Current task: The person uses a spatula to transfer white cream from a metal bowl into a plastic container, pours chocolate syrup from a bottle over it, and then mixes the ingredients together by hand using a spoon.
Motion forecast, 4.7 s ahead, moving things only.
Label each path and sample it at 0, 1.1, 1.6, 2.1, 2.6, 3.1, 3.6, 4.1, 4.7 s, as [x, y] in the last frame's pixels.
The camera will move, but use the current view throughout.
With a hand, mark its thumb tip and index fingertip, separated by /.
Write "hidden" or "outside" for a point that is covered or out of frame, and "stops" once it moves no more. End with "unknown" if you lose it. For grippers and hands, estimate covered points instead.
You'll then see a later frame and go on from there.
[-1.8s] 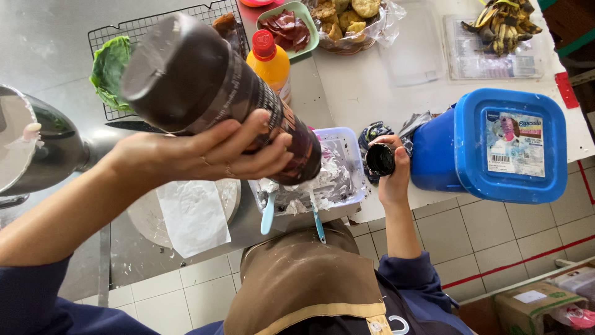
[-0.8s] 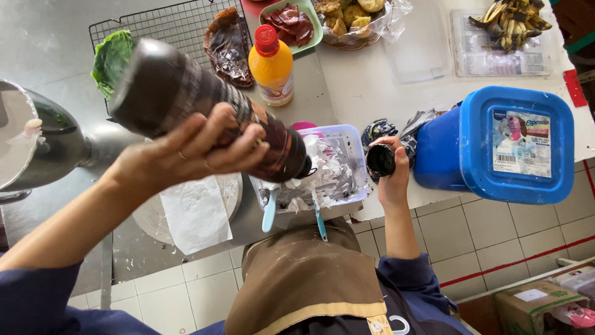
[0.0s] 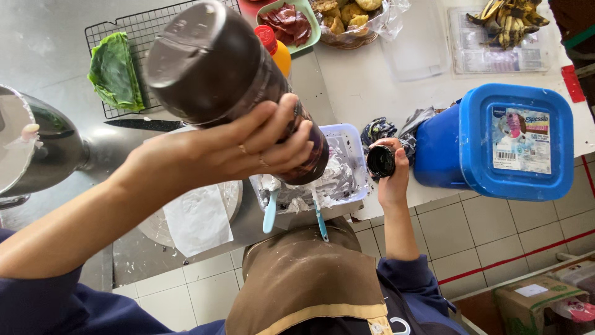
dark brown syrup bottle: [237, 93] [210, 95] [215, 101] [217, 100] [183, 93] [181, 93] [194, 103] [195, 97] [230, 77]
left hand: [262, 131]/[314, 130] [233, 131]/[295, 121] [238, 139]/[294, 122] [220, 123]/[280, 115] [205, 125]/[251, 101] [207, 126]/[251, 102] [203, 130]/[256, 116] [205, 126]/[254, 107] [248, 100]/[294, 81]

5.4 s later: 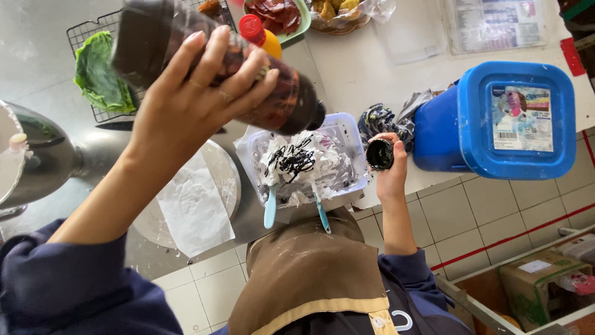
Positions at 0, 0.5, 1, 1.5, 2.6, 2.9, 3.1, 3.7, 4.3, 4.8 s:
dark brown syrup bottle: [219, 71] [211, 103] [220, 122] [185, 127] [220, 119] [228, 122] [227, 122] [230, 128] [189, 143] [233, 142]
black bottle cap: [379, 154] [378, 154] [377, 154] [375, 154] [378, 152] [378, 154] [379, 155] [379, 155] [379, 154] [359, 142]
left hand: [231, 90]/[273, 67] [226, 135]/[271, 111] [233, 148]/[282, 132] [233, 164]/[271, 135] [237, 146]/[279, 126] [246, 149]/[288, 129] [245, 145]/[284, 128] [239, 145]/[276, 127] [189, 149]/[182, 126] [238, 170]/[190, 134]
right hand: [401, 142]/[380, 143] [399, 141]/[377, 141] [398, 142]/[376, 142] [396, 141]/[375, 142] [399, 141]/[376, 142] [399, 141]/[376, 143] [400, 142]/[377, 142] [400, 142]/[378, 141] [398, 140]/[376, 142] [378, 128]/[356, 130]

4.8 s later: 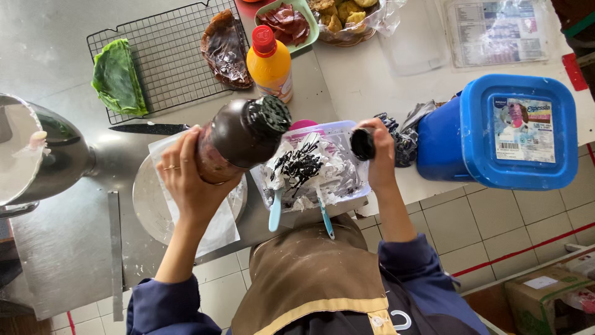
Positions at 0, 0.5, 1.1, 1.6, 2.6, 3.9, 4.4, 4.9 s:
dark brown syrup bottle: [240, 138] [270, 153] [293, 93] [337, 43] [311, 56] stops
black bottle cap: [363, 143] [320, 133] [317, 51] [359, 1] [316, 23] stops
offset spatula with light blue handle: [277, 199] [277, 199] [277, 199] [277, 199] [284, 196] [263, 204] [264, 206] [284, 198]
slim spatula with teal handle: [324, 210] [324, 210] [324, 210] [324, 210] [330, 205] [370, 196] [376, 191] [352, 204]
left hand: [243, 168]/[199, 131] [268, 177]/[237, 135] [308, 134]/[257, 88] [291, 190]/[263, 150] [284, 211]/[290, 220] [242, 219]/[239, 210] [239, 220]/[239, 207] [278, 206]/[272, 194]
right hand: [381, 129]/[359, 131] [315, 123]/[315, 107] [352, 140]/[357, 58] [319, 67]/[369, 34] [332, 217]/[343, 215] [383, 210]/[381, 198] [388, 199]/[384, 186] [373, 215]/[367, 202]

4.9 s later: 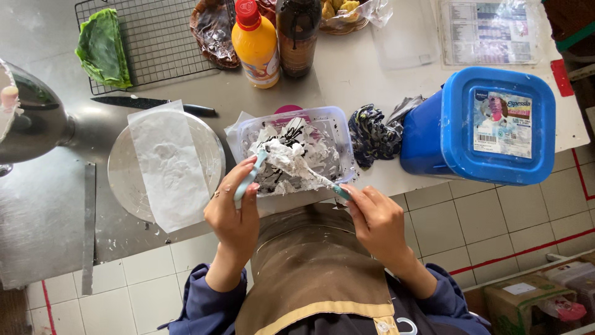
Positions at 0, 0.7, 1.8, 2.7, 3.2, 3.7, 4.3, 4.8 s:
offset spatula with light blue handle: [256, 165] [258, 156] [243, 148] [253, 149] [254, 149] [234, 149] [231, 145] [240, 148]
slim spatula with teal handle: [328, 183] [312, 171] [327, 165] [311, 163] [311, 160] [343, 161] [334, 166] [315, 160]
left hand: [253, 179]/[248, 166] [257, 170]/[250, 158] [239, 163]/[234, 153] [249, 161]/[245, 149] [256, 162]/[249, 150] [163, 138]/[181, 144] [176, 137]/[196, 160] [198, 150]/[204, 166]
right hand: [351, 200]/[345, 185] [329, 194]/[324, 176] [345, 185]/[341, 171] [330, 182]/[327, 167] [331, 181]/[328, 166] [349, 172]/[352, 161] [344, 183]/[347, 169] [333, 176]/[333, 162]

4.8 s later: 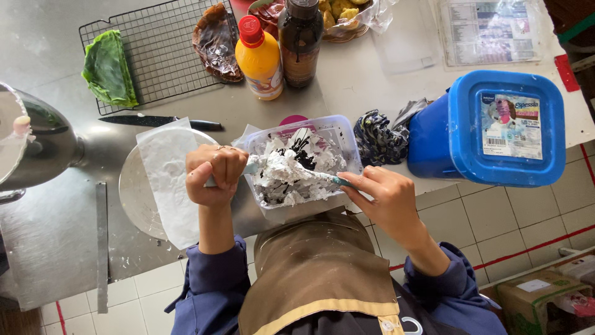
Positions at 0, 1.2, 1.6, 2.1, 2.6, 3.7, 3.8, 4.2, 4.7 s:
offset spatula with light blue handle: [251, 166] [230, 192] [263, 236] [192, 250] [151, 196] [157, 198] stops
slim spatula with teal handle: [330, 179] [337, 171] [348, 173] [351, 172] [347, 171] [346, 161] [345, 164] [336, 168] [338, 179]
left hand: [209, 170]/[215, 184] [182, 218]/[195, 226] [287, 230]/[279, 234] [185, 305]/[184, 274] [97, 248]/[105, 231] [282, 215]/[273, 207] [276, 209]/[262, 200] [259, 196]/[251, 181] [260, 198]/[255, 184]
right hand: [343, 186]/[342, 172] [344, 178]/[347, 168] [350, 178]/[353, 172] [354, 176]/[357, 171] [354, 177]/[354, 171] [353, 164]/[354, 159] [357, 168]/[360, 165] [347, 173]/[347, 170] [355, 184]/[349, 174]

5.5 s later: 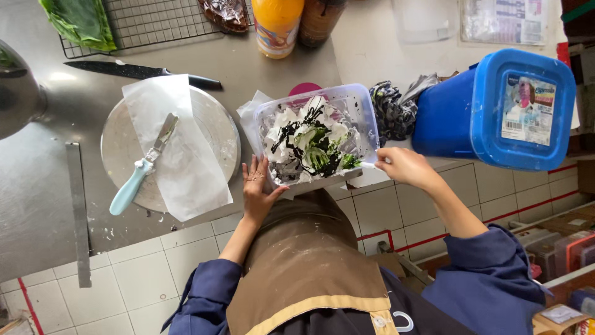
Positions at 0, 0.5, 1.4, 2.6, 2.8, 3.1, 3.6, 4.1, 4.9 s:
slim spatula with teal handle: [368, 165] [341, 178] [347, 152] [337, 181] [334, 172] [355, 144] [350, 147] [359, 132] [356, 146]
left hand: [289, 187]/[263, 157] [290, 184]/[266, 159] [288, 183]/[271, 172] [286, 184]/[269, 177] stops
right hand: [378, 165]/[382, 162] [348, 177]/[353, 182] [363, 159]/[360, 154] [344, 179]/[347, 182] [345, 175]/[347, 181] [359, 153]/[362, 151] [366, 157]/[364, 152] [373, 141]/[370, 135] [374, 154]/[358, 145]

